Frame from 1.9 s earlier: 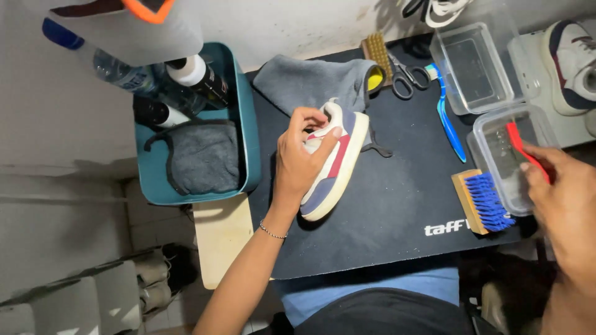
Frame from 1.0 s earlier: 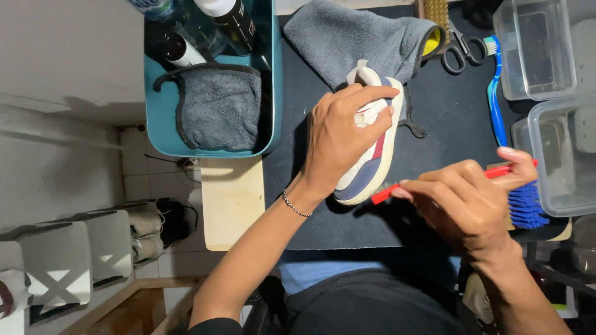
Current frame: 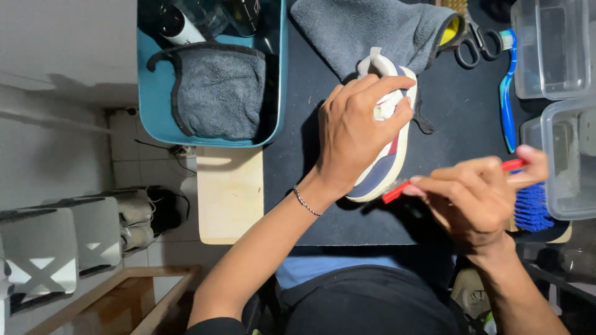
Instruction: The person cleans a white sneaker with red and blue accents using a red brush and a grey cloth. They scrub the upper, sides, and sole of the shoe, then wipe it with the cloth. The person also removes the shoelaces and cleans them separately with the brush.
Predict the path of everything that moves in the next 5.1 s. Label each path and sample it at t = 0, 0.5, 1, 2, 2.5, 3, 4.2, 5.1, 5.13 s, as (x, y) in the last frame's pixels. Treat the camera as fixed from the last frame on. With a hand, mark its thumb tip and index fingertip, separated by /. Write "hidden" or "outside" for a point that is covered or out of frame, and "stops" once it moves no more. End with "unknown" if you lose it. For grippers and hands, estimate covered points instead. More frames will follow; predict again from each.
red brush: (452, 180) (443, 190) (441, 202) (448, 199) (435, 202) (450, 186) (440, 168) (493, 138) (488, 140)
left hand: (403, 102)/(410, 85) (406, 103)/(415, 86) (404, 99)/(414, 83) (401, 99)/(411, 79) (404, 99)/(414, 81) (392, 93)/(401, 78) (398, 98)/(406, 81) (408, 116)/(419, 102) (409, 118)/(420, 105)
right hand: (409, 187)/(416, 180) (401, 191)/(408, 188) (394, 211)/(392, 203) (401, 201)/(410, 195) (389, 212)/(394, 207) (396, 196)/(405, 190) (390, 182)/(395, 183) (429, 148)/(444, 151) (424, 150)/(439, 153)

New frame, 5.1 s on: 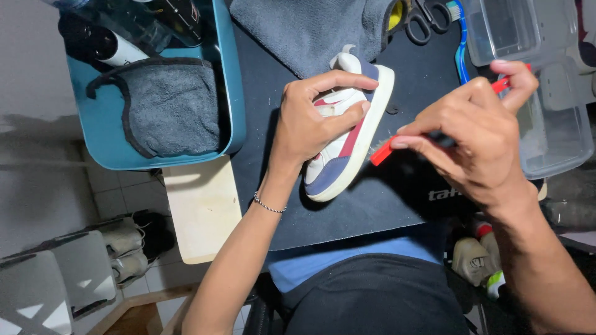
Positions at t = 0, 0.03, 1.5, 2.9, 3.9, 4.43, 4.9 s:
white sneaker with red and blue accents: (349, 132) (350, 133) (360, 140) (343, 131) (383, 151) (353, 181) (348, 170)
red brush: (449, 114) (445, 117) (463, 120) (407, 178) (505, 179) (563, 120) (560, 123)
left hand: (365, 104)/(373, 89) (366, 106)/(375, 91) (377, 112)/(386, 99) (336, 82)/(339, 73) (402, 175)/(356, 99) (369, 201)/(323, 151) (368, 190)/(332, 152)
right hand: (390, 133)/(405, 134) (386, 136)/(401, 137) (400, 135)/(415, 134) (375, 210)/(382, 163) (496, 196)/(478, 163) (571, 128)/(562, 102) (557, 129)/(552, 102)

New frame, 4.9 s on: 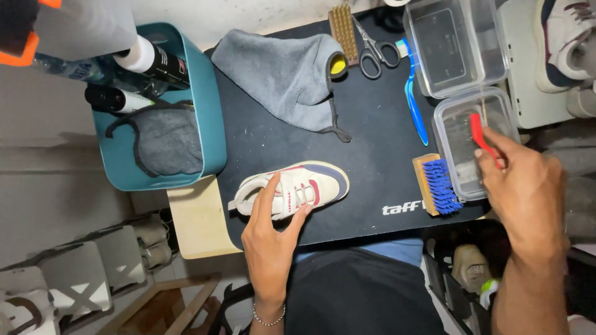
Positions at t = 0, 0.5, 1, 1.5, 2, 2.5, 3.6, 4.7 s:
white sneaker with red and blue accents: (291, 190) (290, 200) (290, 200) (290, 180) (287, 177) (287, 177) (286, 181) (286, 188)
red brush: (488, 149) (415, 187) (377, 205) (365, 188) (355, 174) (362, 193) (355, 183) (352, 168)
left hand: (307, 206)/(278, 176) (309, 212)/(266, 193) (304, 215)/(265, 193) (333, 169)/(313, 159) (334, 171)/(311, 161) (335, 173)/(311, 163) (331, 179)/(310, 167) (322, 192)/(307, 187)
right hand: (483, 155)/(484, 130) (418, 198)/(415, 173) (368, 202)/(365, 191) (364, 186)/(359, 187) (354, 172)/(359, 182) (360, 191)/(369, 203) (354, 177)/(365, 193) (350, 162)/(357, 176)

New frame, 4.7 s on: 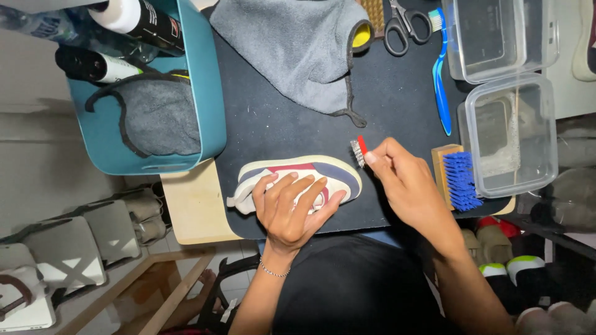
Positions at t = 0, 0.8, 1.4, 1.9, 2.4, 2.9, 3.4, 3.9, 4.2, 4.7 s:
white sneaker with red and blue accents: (298, 181) (302, 171) (299, 171) (298, 173) (296, 185) (295, 208) (275, 223) (278, 217) (279, 212) (280, 202)
red brush: (371, 160) (378, 193) (361, 163) (369, 173) (364, 161) (368, 186) (359, 215) (376, 223) (375, 226) (383, 224)
left hand: (338, 187)/(323, 181) (336, 165)/(325, 165) (336, 166)/(325, 166) (334, 166)/(324, 168) (325, 187)/(319, 192) (320, 222)/(315, 229) (288, 251)/(248, 207) (277, 241)/(254, 191) (270, 226)/(252, 181) (273, 204)/(271, 180)
right hand: (370, 153)/(375, 170) (378, 187)/(383, 203) (361, 156)/(371, 173) (369, 169)/(381, 185) (367, 157)/(371, 172) (367, 181)/(362, 196) (363, 214)/(357, 229) (379, 223)/(380, 239) (377, 227)/(378, 242) (386, 228)/(377, 237)

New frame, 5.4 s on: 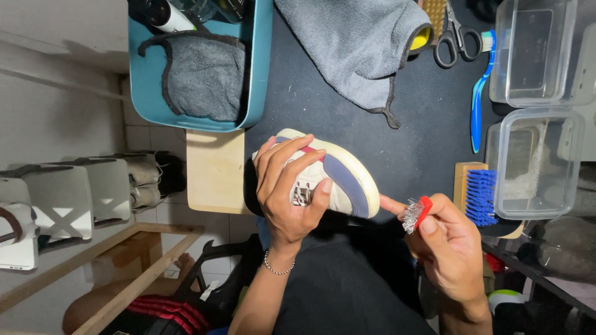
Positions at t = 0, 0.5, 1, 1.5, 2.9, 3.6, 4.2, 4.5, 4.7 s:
red brush: (421, 214) (426, 228) (418, 221) (415, 208) (419, 199) (419, 199) (418, 205) (409, 218) (422, 200)
left hand: (327, 178)/(321, 154) (335, 179)/(346, 159) (362, 209)/(357, 184) (348, 222)/(341, 210) (348, 226)/(348, 213) (343, 227)/(344, 217) (344, 227)/(344, 219) (364, 230)/(345, 219) (338, 231)/(337, 224)
right hand: (425, 217)/(415, 228) (428, 228)/(422, 242) (420, 225)/(415, 235) (392, 209)/(397, 213) (380, 209)/(388, 218) (385, 204)/(387, 214) (378, 213)/(384, 220) (370, 227)/(376, 232) (397, 197)/(401, 209)

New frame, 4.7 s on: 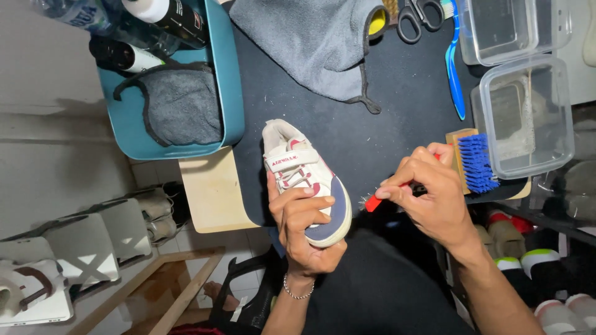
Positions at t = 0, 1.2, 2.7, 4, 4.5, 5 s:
white sneaker with red and blue accents: (306, 181) (312, 174) (293, 197) (273, 193) (272, 162) (260, 159)
red brush: (404, 182) (435, 164) (408, 135) hidden (401, 110) (401, 110)
grey cloth with yellow underside: (309, 39) (309, 39) (309, 39) (312, 45) (322, 149) (358, 182)
left hand: (327, 230)/(323, 224) (338, 210)/(327, 201) (328, 236)/(295, 234) (304, 227)/(275, 207) (302, 192)/(297, 174) (305, 187)/(287, 173)
right hand: (379, 185)/(386, 195) (385, 170)/(394, 176) (401, 144)/(418, 108) (345, 72)/(342, 59) (355, 217)/(342, 158) (459, 225)/(432, 214)

